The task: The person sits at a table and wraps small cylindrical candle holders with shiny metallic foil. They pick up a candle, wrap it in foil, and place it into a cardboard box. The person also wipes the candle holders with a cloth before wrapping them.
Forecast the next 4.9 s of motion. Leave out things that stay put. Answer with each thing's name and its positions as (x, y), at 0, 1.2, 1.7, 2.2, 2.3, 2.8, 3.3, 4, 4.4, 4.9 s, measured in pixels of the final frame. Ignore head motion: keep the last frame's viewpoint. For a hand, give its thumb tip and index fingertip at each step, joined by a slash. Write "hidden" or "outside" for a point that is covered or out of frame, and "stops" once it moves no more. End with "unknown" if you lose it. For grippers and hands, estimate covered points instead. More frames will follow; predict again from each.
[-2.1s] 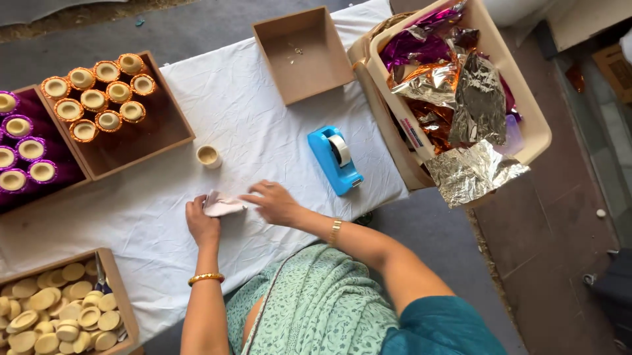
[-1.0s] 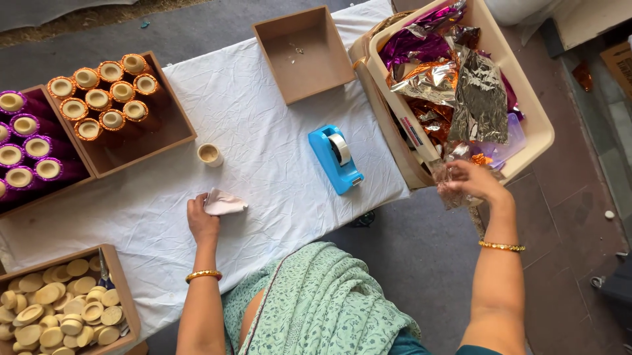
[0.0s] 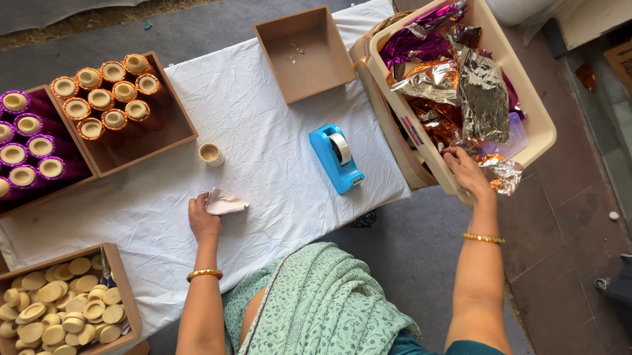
small pale pink cloth: (225, 202) (226, 204) (214, 210) (221, 210) (221, 211) (222, 210) (224, 215) (219, 208) (221, 213) (223, 219)
left hand: (211, 212)/(209, 196) (213, 209)/(210, 196) (215, 210)/(213, 199) (220, 210)/(217, 199) (219, 210)/(218, 198) (221, 212)/(215, 202) (228, 215)/(216, 205) (223, 210)/(210, 202) (230, 216)/(214, 203) (220, 224)/(217, 208)
right hand: (445, 156)/(445, 152) (271, 215)/(257, 201) (223, 210)/(217, 203) (227, 211)/(220, 208) (227, 208)/(219, 207) (228, 210)/(220, 211) (228, 216)/(220, 214) (224, 211)/(213, 208) (226, 215)/(218, 215) (230, 214)/(224, 217)

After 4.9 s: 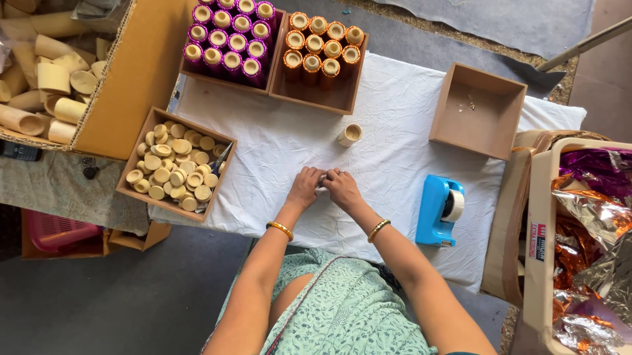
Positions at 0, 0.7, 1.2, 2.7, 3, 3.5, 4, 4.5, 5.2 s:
small pale pink cloth: (321, 186) (322, 182) (323, 181) (322, 171) (327, 159) (332, 164) (352, 161) (314, 174) (311, 165)
left hand: (315, 188)/(324, 175) (319, 183)/(319, 172) (325, 183)/(323, 170) (318, 173)/(317, 165) (332, 178)/(332, 171) (325, 167)/(321, 154) (323, 168)/(326, 164) (308, 169)/(311, 162) (310, 174)/(306, 165)
right hand: (328, 187)/(322, 185) (323, 186)/(318, 178) (323, 185)/(318, 179) (321, 179)/(322, 164) (330, 160)/(325, 157) (331, 168)/(322, 163) (356, 159)/(347, 157) (323, 186)/(316, 165) (319, 176)/(310, 164)

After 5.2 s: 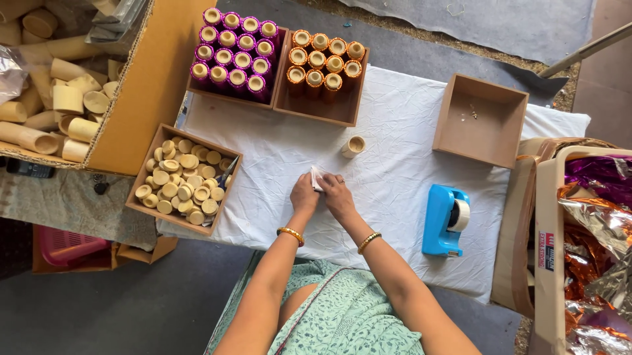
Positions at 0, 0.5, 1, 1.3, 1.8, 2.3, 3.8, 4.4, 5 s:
small pale pink cloth: (317, 178) (344, 175) (333, 187) (327, 185) (333, 196) (323, 182) (330, 187) (322, 186) (321, 185)
left hand: (316, 187)/(312, 179) (322, 189)/(318, 180) (319, 192)/(325, 183) (326, 195)/(320, 181) (317, 193)/(322, 175) (315, 189)/(317, 178) (317, 193)/(330, 171) (319, 192)/(320, 169) (320, 187)/(320, 166)
right hand: (324, 190)/(316, 178) (340, 186)/(341, 184) (336, 201)/(331, 195) (336, 187)/(331, 179) (338, 204)/(337, 199) (329, 190)/(323, 181) (329, 196)/(329, 191) (325, 195)/(321, 184) (323, 192)/(318, 180)

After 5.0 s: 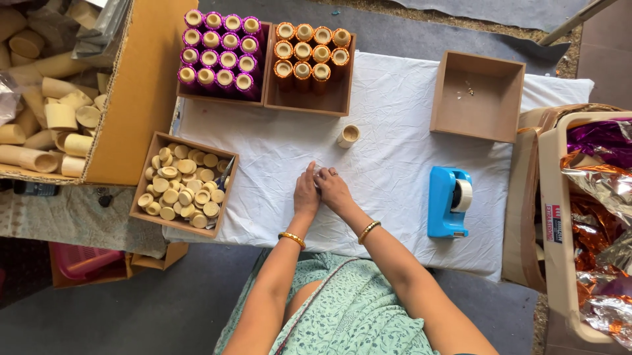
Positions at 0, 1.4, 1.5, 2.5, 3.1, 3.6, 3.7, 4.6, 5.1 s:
small pale pink cloth: (317, 179) (319, 175) (317, 175) (325, 182) (317, 178) (334, 174) (317, 180) stops
left hand: (317, 182)/(313, 160) (321, 182)/(313, 155) (317, 177)/(314, 154) (318, 186)/(318, 155) (317, 179)/(313, 154) (322, 188)/(316, 161) (320, 181)/(319, 168) (316, 186)/(316, 171) (318, 185)/(317, 173)
right hand: (320, 186)/(314, 175) (326, 178)/(321, 171) (319, 182)/(314, 176) (329, 192)/(324, 180) (319, 182)/(316, 176) (336, 182)/(332, 173) (324, 183)/(320, 174) (320, 188)/(316, 180) (320, 191)/(319, 183)

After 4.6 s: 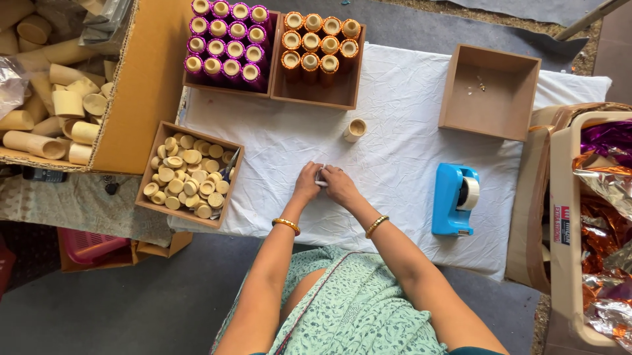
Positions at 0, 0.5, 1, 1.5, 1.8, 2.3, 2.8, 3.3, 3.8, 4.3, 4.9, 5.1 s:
small pale pink cloth: (321, 179) (321, 177) (320, 177) (323, 174) (330, 183) (394, 166) (401, 164) stops
flat silver and orange foil sheet: (619, 259) (619, 259) (619, 259) (619, 259) (619, 259) (619, 259) (619, 259) outside (414, 163) (360, 174) (342, 177) (341, 173)
left hand: (322, 181)/(323, 166) (324, 179)/(324, 168) (324, 182)/(326, 168) (319, 184)/(324, 169) (325, 188)/(326, 168) (310, 203)/(315, 191) (303, 214)/(300, 215) (305, 214)/(304, 215) (319, 192)/(315, 189) (304, 176)/(306, 169) (319, 187)/(304, 168) (312, 181)/(303, 163)
right hand: (326, 183)/(322, 175) (326, 185)/(325, 178) (325, 185)/(325, 177) (326, 178)/(326, 172) (338, 189)/(336, 181) (403, 193)/(405, 173) (588, 197)/(592, 184) outside (402, 195)/(397, 189) (342, 183)/(340, 177) (373, 147)/(384, 127) (352, 138)/(366, 113)

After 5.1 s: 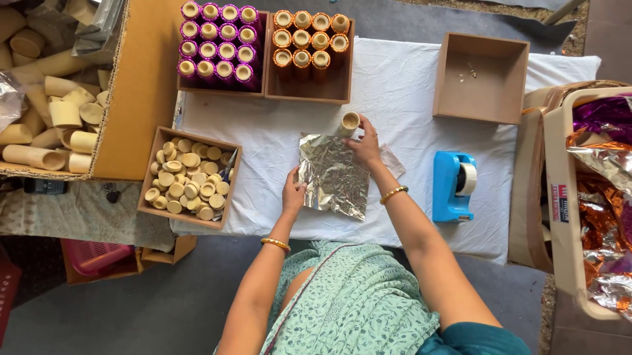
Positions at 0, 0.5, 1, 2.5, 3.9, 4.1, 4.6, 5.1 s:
beige cylindrical candle holder: (349, 124) (345, 149) (342, 178) (345, 177) (346, 174) (345, 174) (339, 174) (336, 172)
flat silver and orange foil sheet: (334, 176) (325, 166) (322, 166) (322, 162) (320, 159) stops
left hand: (306, 185)/(296, 167) (300, 178)/(289, 162) (299, 178)/(287, 162) (327, 179)/(333, 176) (341, 182)/(346, 169) (341, 181)/(345, 170) (320, 183)/(325, 163) (306, 164)/(314, 159)
right hand: (343, 140)/(356, 115) (346, 162)/(349, 143) (347, 189)/(343, 168) (351, 188)/(351, 171) (365, 165)/(349, 154) (363, 168)/(352, 154) (347, 181)/(344, 168) (348, 182)/(346, 168)

